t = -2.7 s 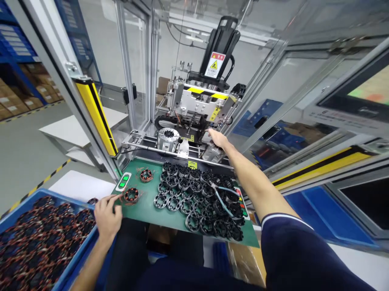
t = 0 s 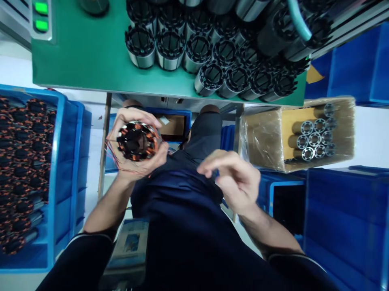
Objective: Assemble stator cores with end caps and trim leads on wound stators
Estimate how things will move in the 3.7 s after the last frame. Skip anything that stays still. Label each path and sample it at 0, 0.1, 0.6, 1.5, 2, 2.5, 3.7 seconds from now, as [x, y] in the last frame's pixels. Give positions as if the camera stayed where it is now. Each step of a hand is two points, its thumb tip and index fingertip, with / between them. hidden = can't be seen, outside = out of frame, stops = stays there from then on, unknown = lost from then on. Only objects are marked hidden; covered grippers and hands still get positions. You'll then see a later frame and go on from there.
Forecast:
copper-wound stator with leads: [137, 141] [160, 150] [165, 145] [170, 163] [175, 175] [165, 154] [176, 171]
left hand: [186, 155]/[161, 125] [191, 163]/[169, 128] [163, 145]/[180, 136] [196, 181]/[185, 136] [195, 191]/[190, 153] [193, 169]/[171, 136] [188, 168]/[185, 160]
right hand: [214, 178]/[201, 171] [196, 167]/[190, 152] [177, 175]/[185, 168] [195, 156]/[194, 160] [194, 161]/[203, 155] unknown

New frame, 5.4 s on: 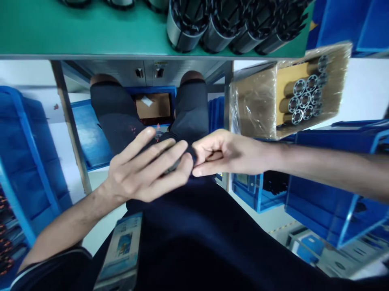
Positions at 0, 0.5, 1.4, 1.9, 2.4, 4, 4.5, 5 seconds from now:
copper-wound stator with leads: [173, 152] [103, 160] outside outside stops
copper-wound stator with leads: hidden hidden [139, 189] [122, 145] [91, 139] [80, 147] [130, 133] [124, 127]
right hand: [187, 175]/[204, 176] [84, 86]/[120, 95] [144, 198]/[155, 184] [146, 154]/[151, 156] unknown

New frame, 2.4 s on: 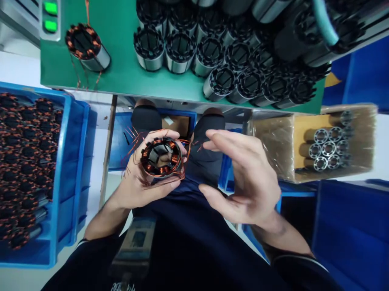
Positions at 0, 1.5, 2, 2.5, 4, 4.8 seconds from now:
copper-wound stator with leads: [162, 158] [153, 161] [174, 155] [169, 150] [173, 179] [173, 175]
left hand: [182, 185]/[176, 137] [194, 184]/[169, 154] [197, 169]/[180, 139] [173, 153]/[185, 141] [200, 193]/[187, 166] [200, 195]/[182, 161]

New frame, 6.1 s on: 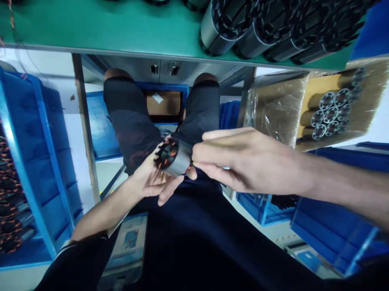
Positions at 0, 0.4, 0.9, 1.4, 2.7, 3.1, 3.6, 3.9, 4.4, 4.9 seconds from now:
copper-wound stator with leads: [174, 157] [184, 164] [190, 166] [180, 178] [149, 148] [160, 135] [172, 132] [169, 136] [164, 129] [142, 128]
cutting pliers with light blue handles: hidden hidden hidden hidden hidden [265, 159] [279, 82] [234, 102] hidden [189, 145]
left hand: [157, 142]/[182, 189] [203, 175]/[201, 148] [206, 169]/[213, 171] [182, 164]/[193, 182] [139, 145]/[148, 128] [151, 125]/[157, 120] [187, 139]/[177, 116] [187, 144]/[178, 122] [173, 143]/[160, 129] [146, 134]/[134, 136]
right hand: [189, 164]/[215, 173] [192, 172]/[217, 175] [216, 183]/[213, 184] [218, 165]/[232, 173] unknown

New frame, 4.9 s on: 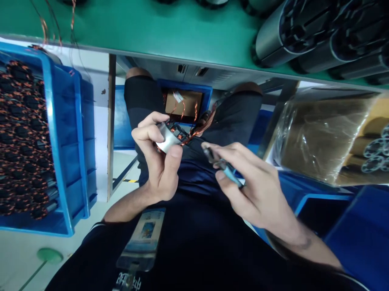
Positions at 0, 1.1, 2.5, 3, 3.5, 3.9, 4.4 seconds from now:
copper-wound stator with leads: [173, 138] [175, 147] hidden [186, 154] [186, 156] [191, 163] [194, 167]
cutting pliers with light blue handles: [224, 167] [206, 163] [214, 165] [221, 172] [218, 159] [220, 160] [218, 164]
left hand: [178, 147]/[162, 143] [184, 157]/[170, 151] unknown
right hand: [217, 168]/[203, 143] [200, 166]/[188, 146] [201, 166]/[184, 150] [218, 165]/[196, 149] [213, 157]/[198, 134] [212, 159]/[199, 136] [218, 160]/[196, 143]

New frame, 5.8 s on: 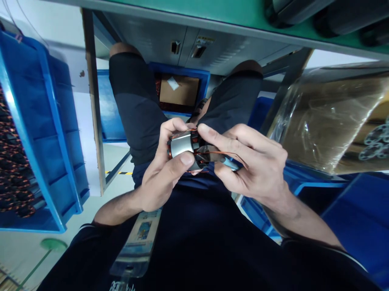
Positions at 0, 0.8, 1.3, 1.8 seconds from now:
copper-wound stator with leads: [187, 149] [175, 178] outside [37, 193]
cutting pliers with light blue handles: [218, 158] [222, 175] [149, 159] [157, 152]
left hand: [194, 156]/[187, 132] [184, 200]/[113, 155] [30, 216]/outside [56, 184]/[40, 174]
right hand: [219, 152]/[191, 132] [177, 208]/[197, 184] [138, 170]/[145, 168] [141, 165]/[154, 157]

